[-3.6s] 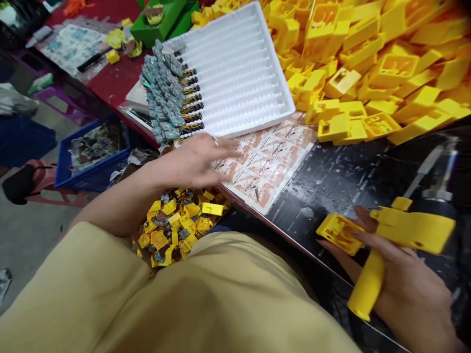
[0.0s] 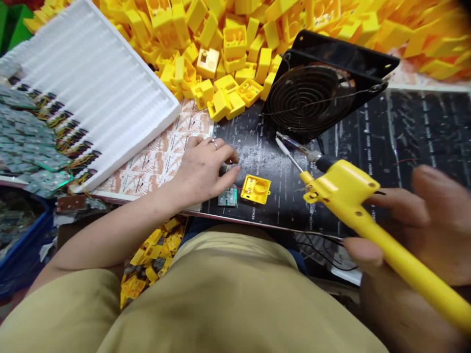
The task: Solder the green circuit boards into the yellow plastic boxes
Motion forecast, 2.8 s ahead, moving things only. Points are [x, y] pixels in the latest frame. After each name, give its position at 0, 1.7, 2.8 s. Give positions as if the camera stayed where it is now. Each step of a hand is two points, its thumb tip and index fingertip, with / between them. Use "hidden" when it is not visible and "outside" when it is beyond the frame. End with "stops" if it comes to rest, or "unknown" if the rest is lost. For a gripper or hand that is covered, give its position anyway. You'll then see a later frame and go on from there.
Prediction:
yellow soldering gun: [346, 194] [369, 197] [326, 186]
left hand: [236, 168]/[231, 167] [224, 173]/[224, 178] [230, 182]/[227, 176]
right hand: [328, 234]/[420, 184] [397, 198]/[406, 180] [283, 216]/[283, 204]

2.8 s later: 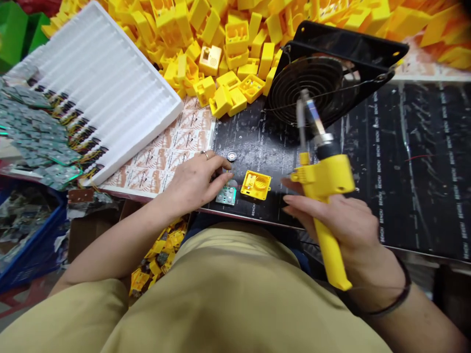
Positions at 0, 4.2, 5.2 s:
yellow soldering gun: [325, 181] hidden [381, 171]
yellow plastic box: [255, 184] [257, 197] [238, 112]
left hand: [229, 179]/[227, 173] [257, 215]/[267, 188] [230, 125]/[237, 107]

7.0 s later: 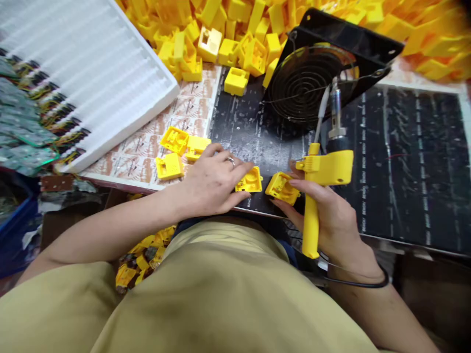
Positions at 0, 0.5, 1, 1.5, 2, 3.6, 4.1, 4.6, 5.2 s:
yellow soldering gun: [324, 171] [277, 158] [286, 159] [296, 163] [288, 119] [289, 117] [287, 116] [289, 115] [294, 111]
yellow plastic box: [249, 180] [251, 177] [255, 178] [258, 184] stops
yellow plastic box: [197, 148] [216, 141] [228, 169] [232, 178] stops
yellow plastic box: [174, 140] [174, 140] [174, 140] [193, 134] [243, 151] [265, 145] [264, 147] [266, 148] [268, 145]
yellow plastic box: [169, 167] [169, 167] [169, 167] [169, 167] [165, 163] [191, 158] [186, 210] [194, 188] [214, 118]
left hand: [252, 190]/[252, 166] [220, 150]/[228, 131] [229, 180]/[236, 155] [207, 136]/[197, 129] [172, 171]/[174, 150] [198, 158]/[210, 136] [183, 199]/[197, 194] [190, 187]/[198, 181] [215, 139]/[219, 130]
right hand: [276, 201]/[288, 180] [253, 189]/[252, 173] [258, 191]/[260, 170] [257, 197]/[265, 167] [256, 166]/[256, 143] [264, 156]/[264, 136] [264, 158]/[265, 137] [263, 156]/[265, 134] [268, 155]/[267, 131]

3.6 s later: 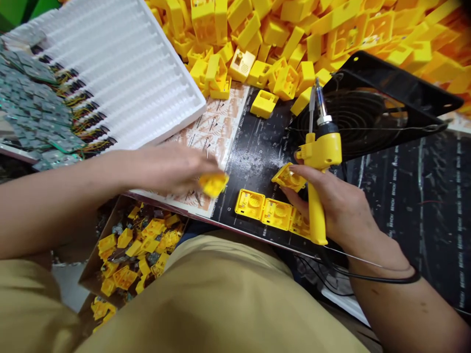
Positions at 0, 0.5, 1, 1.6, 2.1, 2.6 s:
yellow soldering gun: [320, 155] [318, 154] [321, 153] [328, 151] [329, 161] [326, 160]
yellow plastic box: [289, 177] [288, 179] [290, 180] [293, 178] [303, 180] [304, 182]
yellow plastic box: [213, 183] [203, 238] [213, 216] [241, 148] [275, 176] [275, 176]
yellow plastic box: [264, 104] [264, 104] [264, 104] [264, 104] [268, 98] [248, 155]
left hand: [218, 181]/[232, 159] [199, 223]/[214, 217] [208, 211]/[215, 203] [238, 165]/[242, 153] [268, 110]/[267, 93] [250, 165]/[252, 148]
right hand: [286, 187]/[291, 170] [286, 189]/[291, 170] [285, 187]/[291, 168] [291, 188]/[295, 166] [299, 189]/[299, 168] [299, 188]/[297, 171]

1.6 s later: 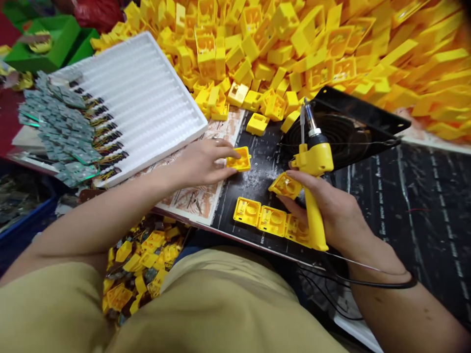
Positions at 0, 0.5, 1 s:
yellow plastic box: [286, 186] [294, 188] [295, 190]
yellow plastic box: [238, 159] [269, 184] [269, 184]
yellow plastic box: [258, 125] [262, 119] [245, 166]
left hand: [236, 174]/[240, 165] [263, 129]/[261, 115] [247, 175]/[249, 161]

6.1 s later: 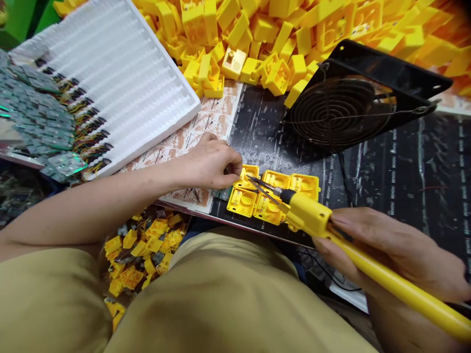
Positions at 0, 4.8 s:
yellow soldering gun: [309, 216] [311, 243]
left hand: [233, 176]/[230, 180] [232, 189]/[225, 191]
right hand: [305, 236]/[320, 225] [321, 262]/[325, 268]

